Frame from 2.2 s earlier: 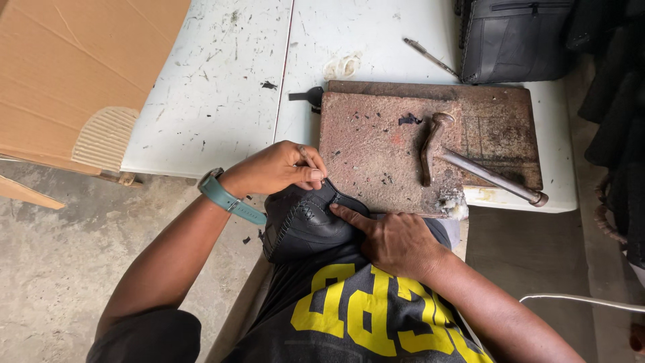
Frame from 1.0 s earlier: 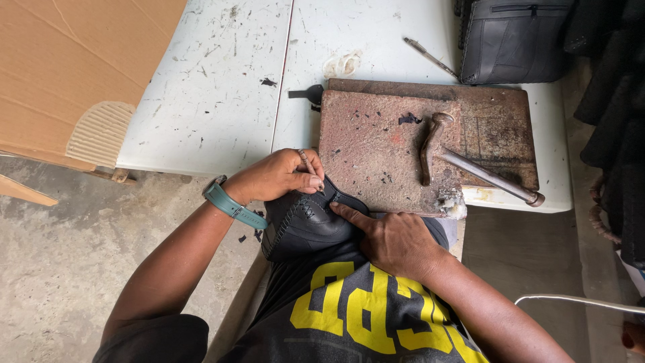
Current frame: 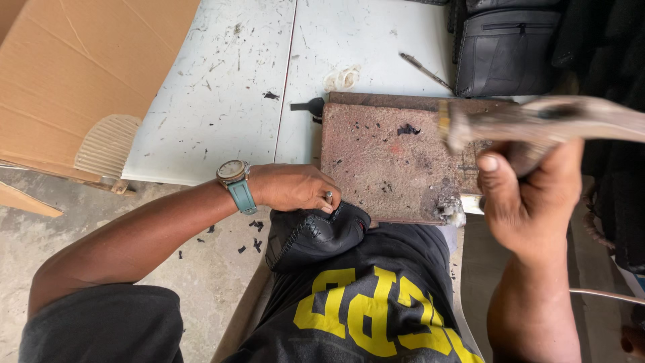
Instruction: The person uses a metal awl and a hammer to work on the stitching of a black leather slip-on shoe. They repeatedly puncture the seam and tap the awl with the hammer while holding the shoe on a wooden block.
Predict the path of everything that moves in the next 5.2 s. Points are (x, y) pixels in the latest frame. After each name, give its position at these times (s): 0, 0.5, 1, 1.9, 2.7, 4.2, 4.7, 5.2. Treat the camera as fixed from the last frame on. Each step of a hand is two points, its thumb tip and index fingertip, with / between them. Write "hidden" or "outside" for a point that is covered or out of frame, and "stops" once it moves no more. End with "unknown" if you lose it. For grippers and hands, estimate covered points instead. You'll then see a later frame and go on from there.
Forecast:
black stitched leather piece: (314, 234) (316, 235) (310, 231) (302, 223) (301, 228) (321, 208) stops
metal hammer: (534, 136) (578, 191) (453, 170) stops
thin metal awl: (329, 199) (333, 202) (315, 192) (306, 142) (311, 235) (296, 222) (298, 223) (291, 222)
left hand: (330, 213)/(328, 209) (335, 215)/(327, 212) (323, 206)/(325, 202) (322, 158)/(318, 166) (322, 244)/(320, 250) (312, 206)/(309, 196) (314, 207)/(309, 201) (318, 215)/(312, 206)
right hand: (494, 166)/(512, 149) (442, 188)/(443, 169) (444, 174)/(441, 151) (337, 245)/(327, 214) (322, 225)/(321, 212) (342, 230)/(336, 203) (358, 252)/(338, 224) (357, 245)/(335, 212)

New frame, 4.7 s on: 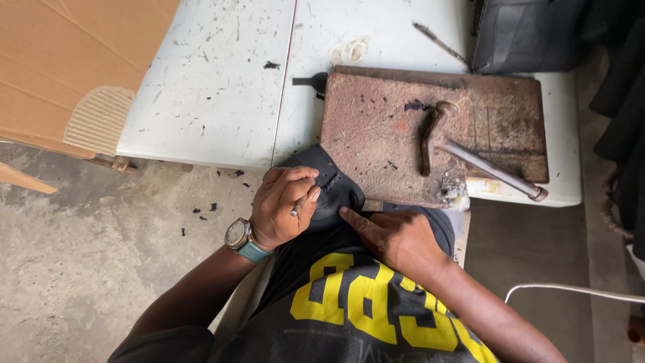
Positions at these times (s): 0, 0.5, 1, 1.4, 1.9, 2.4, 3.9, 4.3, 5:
black stitched leather piece: (322, 192) (319, 189) (307, 199) (307, 194) (308, 198) (306, 200) (308, 206) stops
metal hammer: (466, 155) (466, 155) (466, 155) (466, 155) (466, 155) (466, 155) (466, 155) (466, 155) (499, 113)
thin metal awl: (299, 205) (292, 203) (299, 144) (319, 118) (310, 121) (322, 113) (332, 159) (335, 164) (337, 175)
left hand: (317, 189)/(311, 183) (320, 196)/(314, 188) (312, 162)/(310, 164) (328, 132)/(320, 135) (321, 126)/(320, 135) (337, 127)/(332, 128) (337, 173)/(335, 172) (338, 182)/(334, 178) (339, 191)/(337, 188)
right hand: (361, 235)/(340, 206) (360, 228)/(338, 194) (363, 229)/(339, 195) (365, 232)/(339, 196) (369, 236)/(341, 202) (367, 232)/(341, 200) (365, 231)/(342, 194) (373, 222)/(360, 191) (464, 133)/(497, 129)

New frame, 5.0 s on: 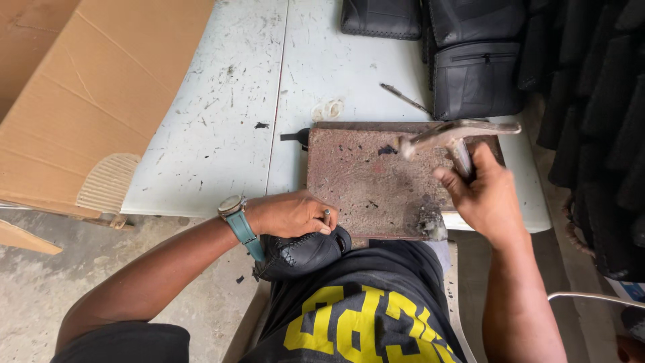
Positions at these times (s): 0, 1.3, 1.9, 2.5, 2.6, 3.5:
black stitched leather piece: (300, 252) (300, 265) (289, 270) (329, 134) (336, 134) (350, 147)
metal hammer: (461, 153) (452, 188) (479, 212) stops
thin metal awl: (328, 217) (310, 228) (286, 250) (212, 154) (275, 131) (290, 154)
left hand: (330, 232)/(329, 229) (323, 245)/(321, 240) (299, 253)/(299, 255) (235, 149)/(230, 108) (305, 148)/(285, 84) (327, 153)/(304, 133)
right hand: (437, 172)/(465, 166) (436, 190)/(433, 165) (315, 274)/(311, 242) (377, 135)/(381, 114) (379, 127)/(378, 110) (419, 155)/(398, 126)

